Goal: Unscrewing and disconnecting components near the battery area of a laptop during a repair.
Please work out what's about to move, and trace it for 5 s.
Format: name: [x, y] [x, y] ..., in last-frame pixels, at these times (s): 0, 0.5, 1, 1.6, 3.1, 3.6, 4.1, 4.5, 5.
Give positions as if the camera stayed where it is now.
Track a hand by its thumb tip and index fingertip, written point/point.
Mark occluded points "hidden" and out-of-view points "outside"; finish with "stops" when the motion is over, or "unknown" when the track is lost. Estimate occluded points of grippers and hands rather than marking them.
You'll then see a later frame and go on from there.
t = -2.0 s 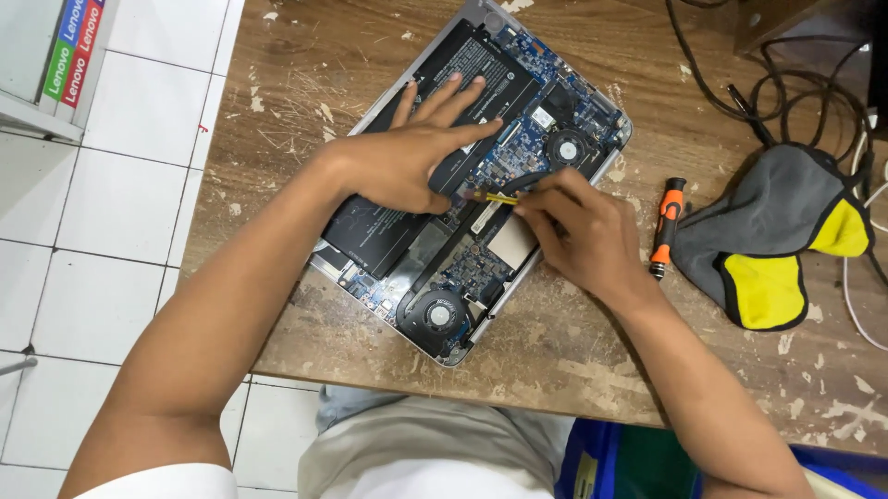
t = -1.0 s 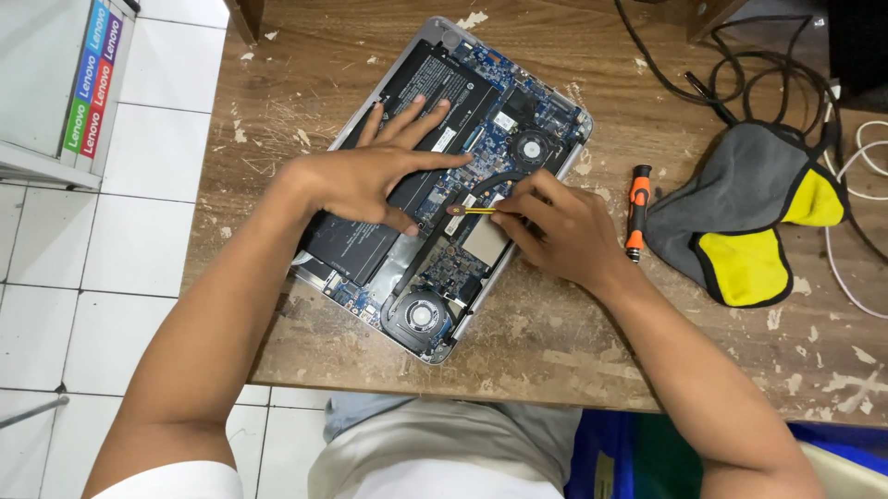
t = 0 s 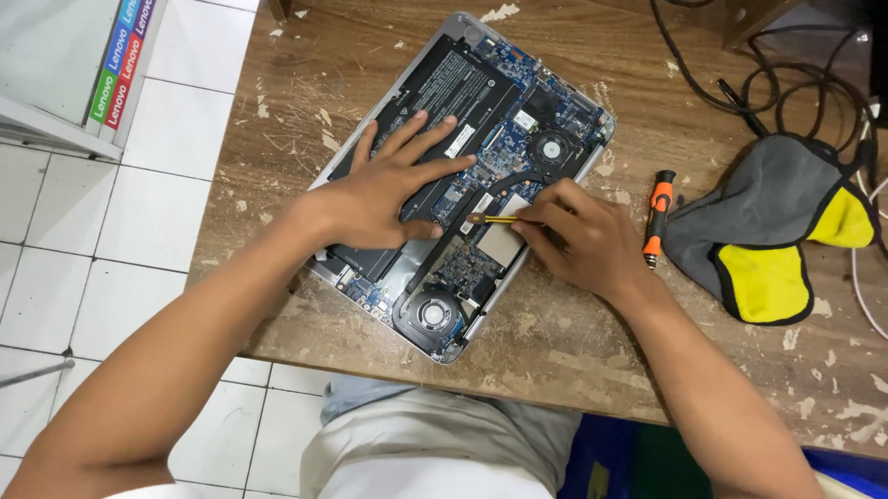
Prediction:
open silver laptop with exposed internals: [459, 187] [454, 193] [478, 151] stops
small yellow-handled brush: [509, 219] [516, 210] [544, 192] [552, 199] [554, 201] [549, 208] [544, 225] [545, 213] [550, 240]
left hand: [438, 238]/[474, 158] [456, 239]/[467, 165] [506, 201]/[483, 134] [510, 203]/[505, 153] [525, 5]/[499, 36] [484, 177]/[497, 167] [484, 204]/[498, 217] [491, 207]/[504, 218] [486, 200]/[501, 212]
right hand: [516, 221]/[523, 216] [521, 213]/[529, 210] [552, 196]/[556, 190] [559, 201]/[571, 201] [562, 197]/[574, 205] [555, 208]/[569, 213] [553, 228]/[570, 231] [551, 220]/[566, 224] [552, 240]/[565, 242]

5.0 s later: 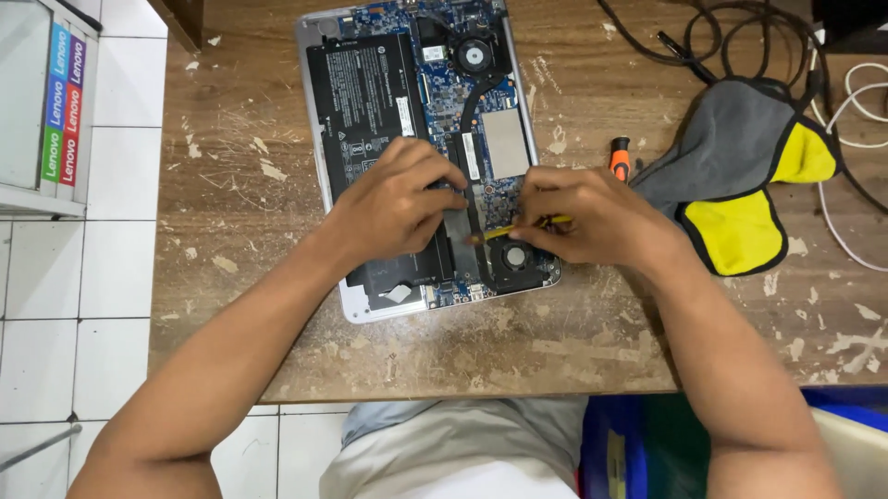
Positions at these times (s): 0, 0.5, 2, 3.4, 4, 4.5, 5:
small yellow-handled brush: [512, 229] [526, 198] [549, 209] [546, 208] [540, 206] [537, 205] [526, 188]
left hand: [441, 199]/[458, 209] [437, 201]/[459, 203] [431, 209]/[480, 193] [444, 212]/[478, 193] [446, 206]/[469, 202] stops
right hand: [514, 229]/[527, 229] [531, 204]/[544, 202] [568, 210]/[572, 213] [554, 215]/[573, 216] [540, 213]/[564, 214] [537, 214]/[563, 217] [525, 197]/[539, 194]

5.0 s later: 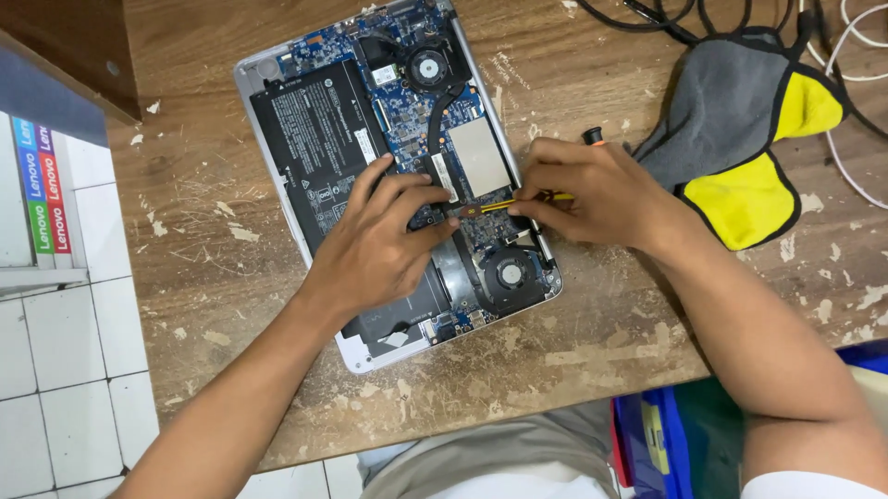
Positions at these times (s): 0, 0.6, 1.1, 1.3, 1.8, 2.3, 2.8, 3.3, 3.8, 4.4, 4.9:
small yellow-handled brush: [511, 202] [505, 211] [511, 235] [508, 248] [522, 225] [508, 223] [493, 210] [504, 232] [506, 195] stops
left hand: [439, 235]/[452, 230] [428, 236]/[460, 216] [433, 237]/[461, 218] [441, 253]/[473, 244] [445, 252]/[475, 252] [441, 255]/[459, 259] [426, 233]/[427, 250] [409, 224]/[431, 226] [409, 228]/[434, 233] [396, 186]/[412, 141] outside
right hand: [511, 212]/[526, 205] [504, 215]/[526, 210] [508, 241]/[534, 235] [509, 251]/[535, 246] [520, 229]/[548, 217] [504, 232]/[530, 226] [500, 219]/[519, 219] [507, 233]/[528, 231] [511, 198]/[535, 201] [508, 207]/[527, 209] [506, 210]/[528, 203]

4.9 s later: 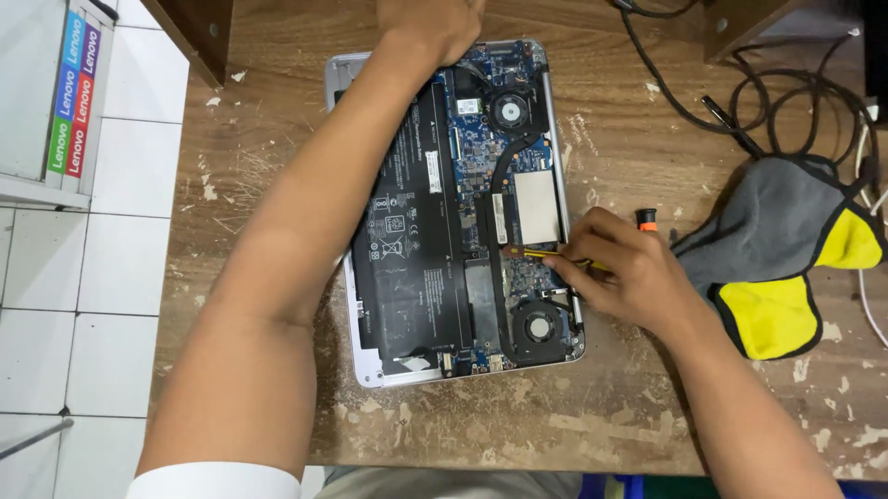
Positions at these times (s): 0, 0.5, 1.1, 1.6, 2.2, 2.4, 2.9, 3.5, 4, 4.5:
small yellow-handled brush: [551, 255] [556, 261] [552, 255] [553, 255] [568, 264] [558, 261] [555, 255] [551, 278] [553, 282] [550, 271]
left hand: outside/[457, 26] [506, 198]/[526, 147] [491, 289]/[524, 290] [499, 295]/[533, 286] [489, 297]/[527, 288] [482, 294]/[517, 292] [484, 285]/[492, 288] [488, 282]/[499, 290] [489, 284]/[497, 289] [488, 285]/[489, 289]
right hand: [550, 263]/[573, 262] [555, 268]/[581, 269] [553, 260]/[574, 268] [552, 265]/[576, 265] [569, 270]/[592, 270] [559, 266]/[581, 273] [560, 263]/[583, 270] [554, 284]/[578, 286] [557, 288]/[579, 293] [555, 279]/[577, 283]

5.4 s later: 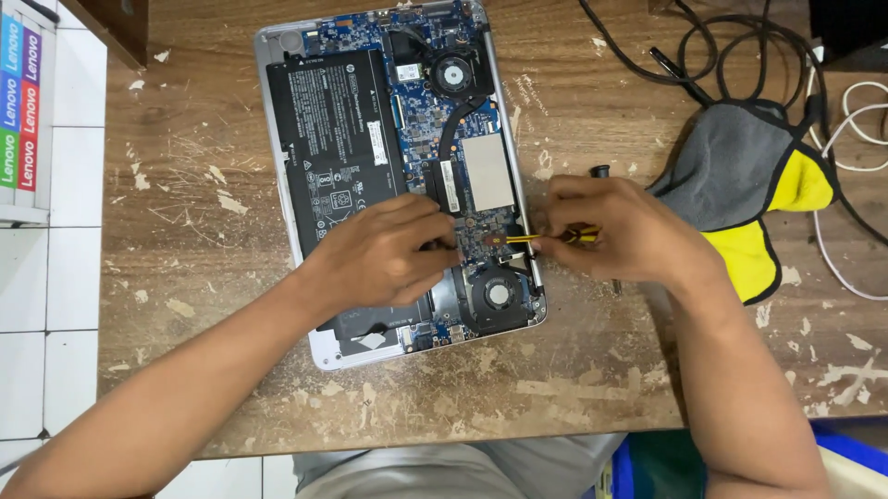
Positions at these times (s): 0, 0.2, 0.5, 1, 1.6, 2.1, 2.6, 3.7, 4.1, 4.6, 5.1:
open silver laptop with exposed internals: [400, 180] [400, 180] [400, 180] [400, 180] [400, 180] [400, 180] [400, 180] [400, 180] [397, 185] [413, 218] [420, 227]
small yellow-handled brush: [533, 238] [538, 239] [539, 241] [539, 241] [518, 252] [525, 230] [538, 220] [533, 213] [510, 209] [512, 205] [502, 230]
left hand: [451, 262]/[440, 264] [453, 262]/[445, 264] [452, 262]/[446, 262] [451, 261]/[448, 262] [446, 264]/[437, 265] [447, 266]/[447, 264] [452, 266]/[468, 270] [423, 233]/[435, 173] [431, 239]/[433, 147] [454, 283]/[463, 180] [463, 298]/[470, 193]
right hand: [546, 247]/[561, 249] [547, 247]/[565, 247] [545, 248]/[565, 247] [547, 248]/[565, 244] [522, 261]/[543, 262] [530, 241]/[549, 239] [543, 229]/[559, 224] [535, 224]/[544, 216] [519, 219]/[508, 209] [519, 207]/[520, 200] [502, 232]/[515, 226]

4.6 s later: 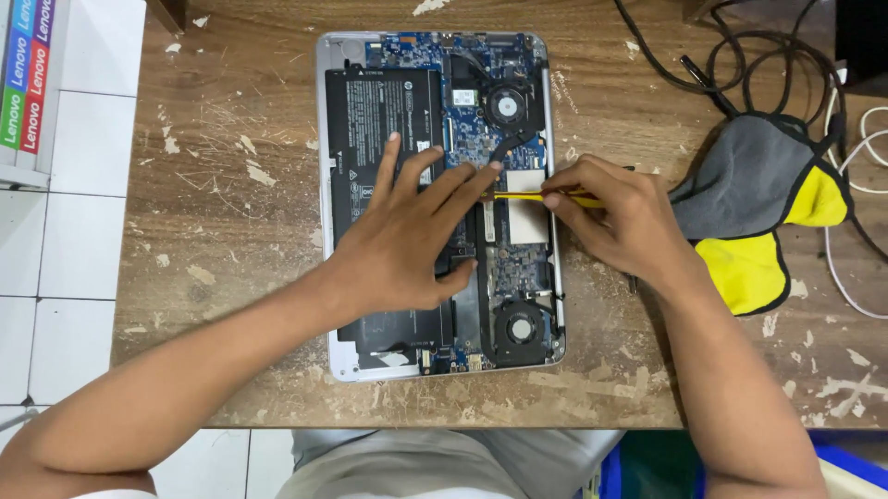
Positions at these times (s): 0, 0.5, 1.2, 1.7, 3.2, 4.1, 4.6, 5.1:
open silver laptop with exposed internals: [440, 202] [445, 212] [450, 219] stops
small yellow-handled brush: [538, 197] [527, 220] [531, 217] [533, 236] [528, 229] [518, 224] [507, 218] [520, 217]
right hand: [546, 199]/[547, 192] [527, 222]/[540, 218] [532, 227]/[541, 221] [531, 238]/[541, 235] [528, 232]/[543, 230] [517, 229]/[526, 224] [509, 223]/[525, 219] [516, 225]/[536, 221]

